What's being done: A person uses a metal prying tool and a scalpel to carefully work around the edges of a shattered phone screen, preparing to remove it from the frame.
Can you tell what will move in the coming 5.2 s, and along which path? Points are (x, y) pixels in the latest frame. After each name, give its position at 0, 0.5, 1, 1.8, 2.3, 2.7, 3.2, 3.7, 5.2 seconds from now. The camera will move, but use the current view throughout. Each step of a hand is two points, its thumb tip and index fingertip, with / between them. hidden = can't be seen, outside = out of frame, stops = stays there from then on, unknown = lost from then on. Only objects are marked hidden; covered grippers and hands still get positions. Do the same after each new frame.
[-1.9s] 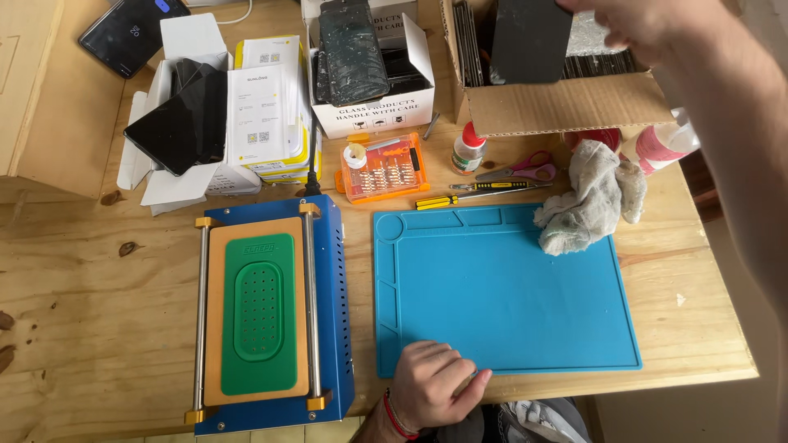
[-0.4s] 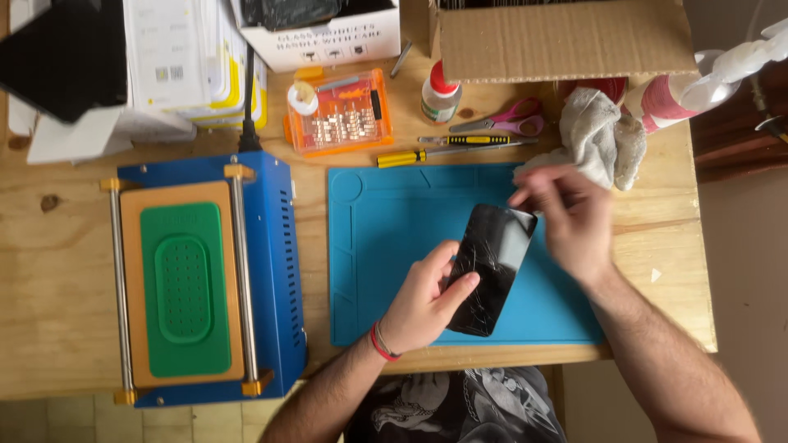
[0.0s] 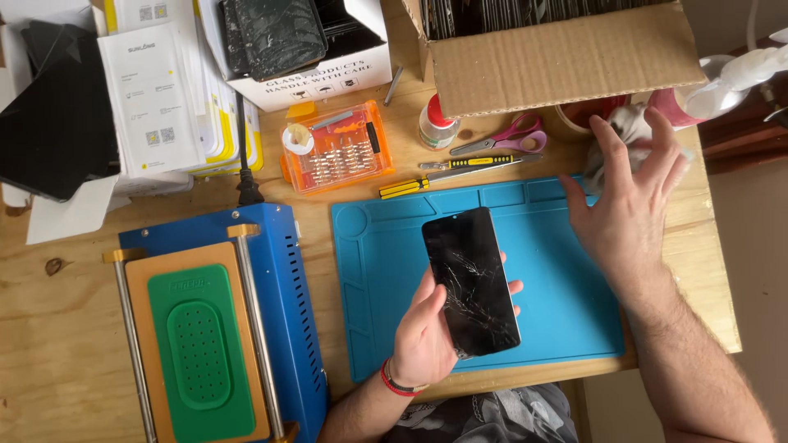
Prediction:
cracked black phone screen: (472, 282) (459, 345) (478, 319) (489, 308) (458, 288) (455, 288) (438, 283) (424, 279) (459, 275)
large grey-white cloth: (619, 145) (448, 267) (466, 252) (496, 228) (717, 245) (597, 260) (623, 227) (635, 220) (635, 220)
left hand: (444, 286)/(470, 243) (395, 269)/(462, 242) (385, 272)/(465, 228) (421, 281)/(503, 270) (368, 274)/(459, 234) (374, 276)/(459, 232) (376, 271)/(427, 232) (358, 279)/(405, 230) (437, 274)/(421, 215)
right hand: (566, 179)/(597, 120) (473, 333)/(468, 329) (491, 351)/(445, 271) (527, 235)/(511, 234) (770, 214)/(764, 214) (507, 296)/(505, 261) (630, 221)/(613, 204) (462, 390)/(461, 374) (480, 311)/(466, 290)

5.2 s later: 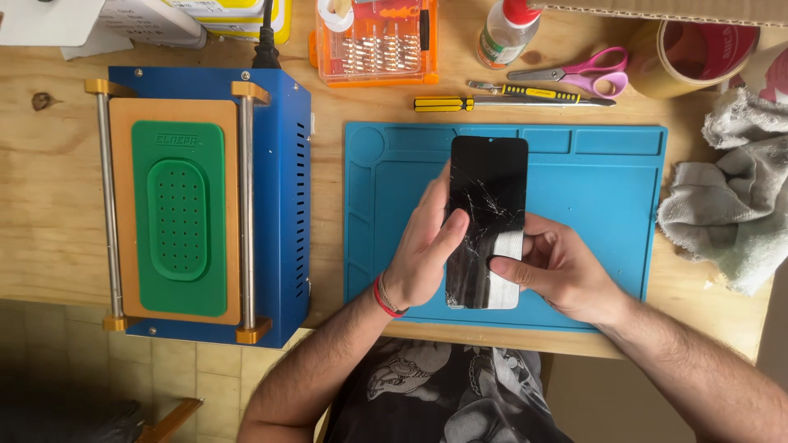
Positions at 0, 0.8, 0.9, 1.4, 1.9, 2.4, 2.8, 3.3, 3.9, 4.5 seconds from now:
cracked black phone screen: (486, 221) (452, 219) (459, 231) (480, 263) (494, 263) (474, 263) (461, 250) (469, 251) (464, 246) (487, 255)
silver metal scalpel: hidden hidden hidden hidden hidden (506, 91) (504, 99) (512, 100) (522, 136) (535, 181)
yellow and black prying tool: (539, 94) (539, 94) (539, 94) (539, 94) (485, 76) (475, 75) (480, 94) (480, 94) (480, 94) hidden
left hand: (468, 207)/(464, 141) (452, 233)/(448, 224) (460, 241)/(437, 247) (469, 260)/(433, 266) (474, 259)/(474, 246) (467, 257)/(431, 267) (455, 238)/(453, 244) (459, 240)/(428, 254) (446, 232)/(418, 249) (461, 256)/(445, 276)
right hand: (495, 268)/(487, 242) (568, 145)/(564, 140) (555, 121)/(554, 121) (510, 100)/(509, 91) (521, 85)/(516, 89) (525, 104)/(546, 87) (544, 95)/(554, 100) (544, 102)/(557, 100) (619, 108)/(579, 96) (504, 235)/(500, 216)

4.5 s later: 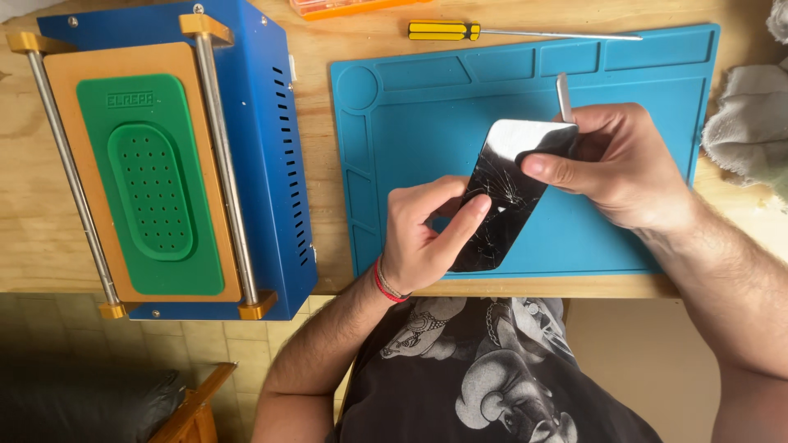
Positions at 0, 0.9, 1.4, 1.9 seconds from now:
cracked black phone screen: (511, 194) (498, 205) (498, 214) (499, 211)
silver metal scalpel: (565, 101) (549, 110) (547, 122) (547, 120)
left hand: (483, 198)/(465, 223) (462, 171)/(461, 153) (445, 161)/(447, 162) (463, 161)/(464, 165)
right hand: (529, 170)/(523, 148) (510, 170)/(507, 160) (507, 182)/(505, 173) (509, 182)/(506, 169)

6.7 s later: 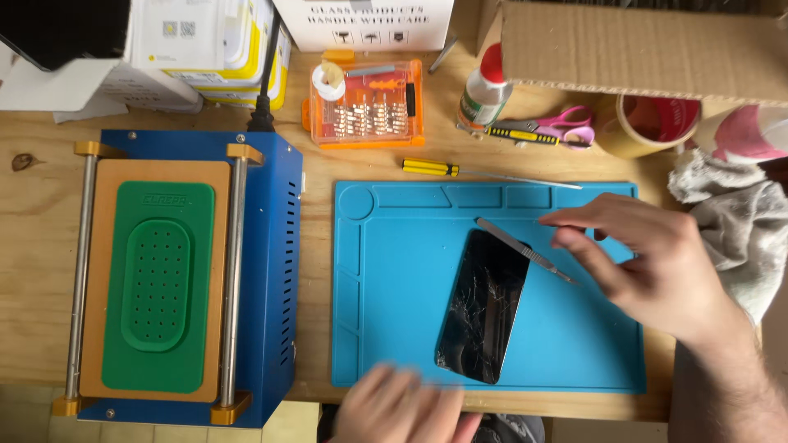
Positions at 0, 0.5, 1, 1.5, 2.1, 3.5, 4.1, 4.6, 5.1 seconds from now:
cracked black phone screen: (485, 305) (496, 300) (493, 297) (515, 295) (489, 250) (500, 241) (536, 230) (527, 229) (521, 235)
silver metal scalpel: (526, 250) (518, 249) (535, 237) (638, 186) (577, 211) (595, 213) (641, 212) (606, 224) (594, 261)
left hand: (490, 387)/(466, 359) (517, 353)/(456, 280) (498, 348)/(448, 313) (492, 302)/(484, 297) (440, 272)/(457, 276) (449, 276)/(456, 273) (513, 259)/(482, 289) (510, 241)/(474, 266) (503, 214)/(466, 239)
right hand: (559, 241)/(551, 228) (533, 268)/(549, 254) (572, 249)/(556, 230) (595, 212)/(627, 219) (516, 276)/(573, 257) (521, 268)/(580, 264) (548, 263)/(613, 261) (532, 269)/(592, 264) (521, 288)/(578, 286)

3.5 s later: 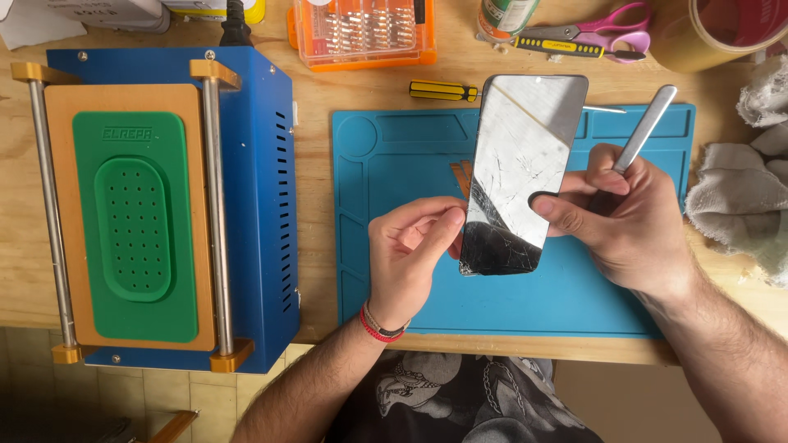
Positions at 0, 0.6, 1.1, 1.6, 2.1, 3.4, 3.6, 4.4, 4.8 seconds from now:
cracked black phone screen: (518, 175) (563, 158) (552, 159) (544, 167) (538, 157) (534, 179) (535, 226) (567, 229) (551, 229)
silver metal scalpel: (638, 138) (701, 133) (649, 151) (625, 197) (620, 151) (649, 140) (646, 150) (716, 122) (684, 142)
left hand: (458, 215)/(466, 212) (535, 192)/(495, 228) (532, 171)/(487, 202) (524, 140)/(478, 172) (515, 142)/(483, 185) (438, 206)/(468, 211) (463, 230)/(487, 196) (526, 299)/(516, 236) (592, 193)/(604, 164)
right hand: (540, 206)/(611, 200) (574, 199)/(653, 195) (552, 207)/(625, 200) (538, 229)/(603, 226) (536, 193)/(601, 195) (557, 208)/(623, 192) (565, 227)/(631, 204) (594, 190)/(676, 183) (584, 213)/(650, 200)

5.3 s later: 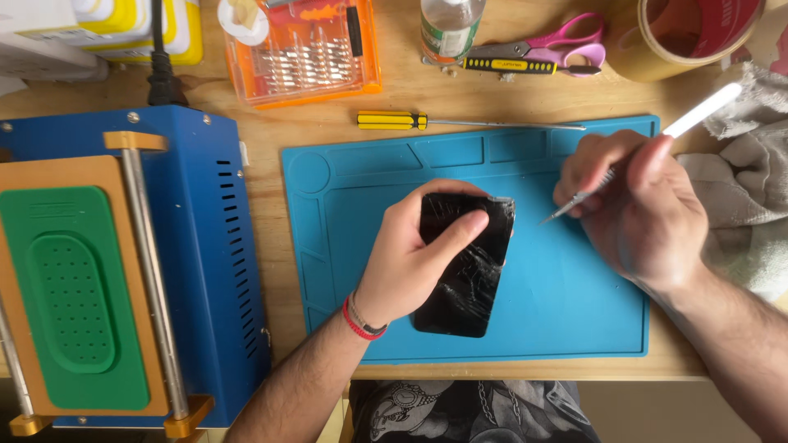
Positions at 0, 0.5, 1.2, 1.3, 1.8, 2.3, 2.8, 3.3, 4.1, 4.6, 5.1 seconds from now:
cracked black phone screen: (464, 265) (455, 271) (456, 269) (455, 268) (454, 269) (455, 271) (454, 272) (452, 277) stops
silver metal scalpel: (646, 150) (593, 139) (603, 151) (604, 151) (596, 155) (590, 157) (597, 160) (580, 153) stops
left hand: (481, 216)/(486, 206) (485, 232)/(474, 219) (490, 236)/(487, 219) (490, 236)/(486, 219) (488, 235)/(485, 219) (489, 238)/(483, 220) (488, 236)/(484, 220) (487, 237)/(484, 221) (490, 242)/(488, 227) stops
right hand: (656, 141)/(590, 191) (551, 181)/(562, 166) (526, 200)/(544, 189) (526, 200)/(544, 190) (523, 201)/(541, 188) (525, 205)/(540, 192) (522, 202)/(535, 191) (516, 203)/(530, 197) (522, 208)/(532, 198) stops

